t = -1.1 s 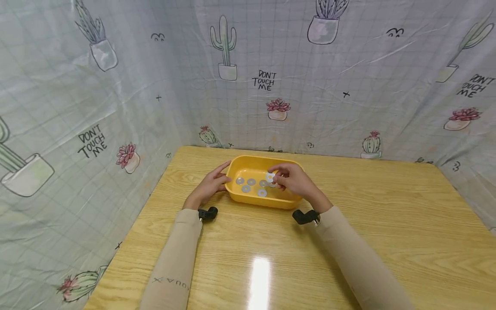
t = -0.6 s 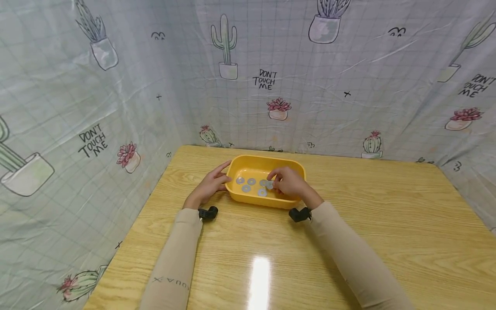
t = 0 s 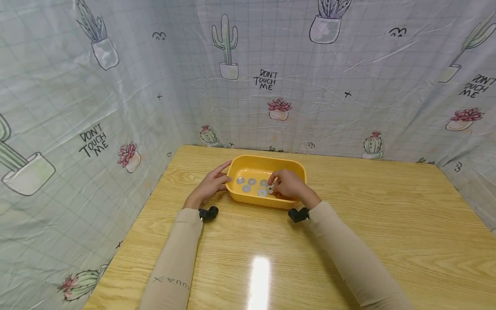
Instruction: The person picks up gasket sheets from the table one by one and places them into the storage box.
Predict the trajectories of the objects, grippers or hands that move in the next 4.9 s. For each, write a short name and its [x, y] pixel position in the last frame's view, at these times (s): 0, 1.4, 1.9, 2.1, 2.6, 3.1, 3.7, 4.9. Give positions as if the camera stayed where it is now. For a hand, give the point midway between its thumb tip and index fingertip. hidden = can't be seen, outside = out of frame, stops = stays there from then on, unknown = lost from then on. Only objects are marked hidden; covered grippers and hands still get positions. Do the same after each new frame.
silver metal gasket washer: hidden [321, 205] [320, 205] [319, 205] [318, 205] [319, 204] [320, 201] [322, 188]
right hand: [270, 188] [314, 176] [317, 198] [318, 202] [319, 206] [319, 206] [318, 203] [322, 188]

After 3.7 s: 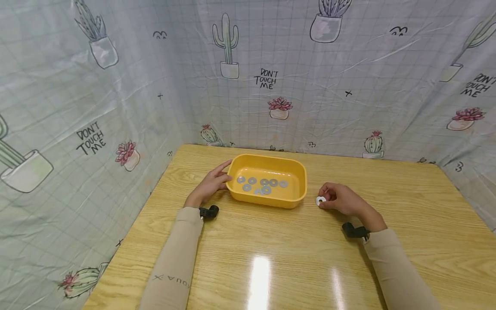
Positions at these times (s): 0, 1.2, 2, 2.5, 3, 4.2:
silver metal gasket washer: [321, 201] [323, 188] [323, 182] [321, 179] [315, 176] [288, 173]
right hand: [319, 202] [323, 188] [322, 182] [320, 178] [315, 175] [286, 173]

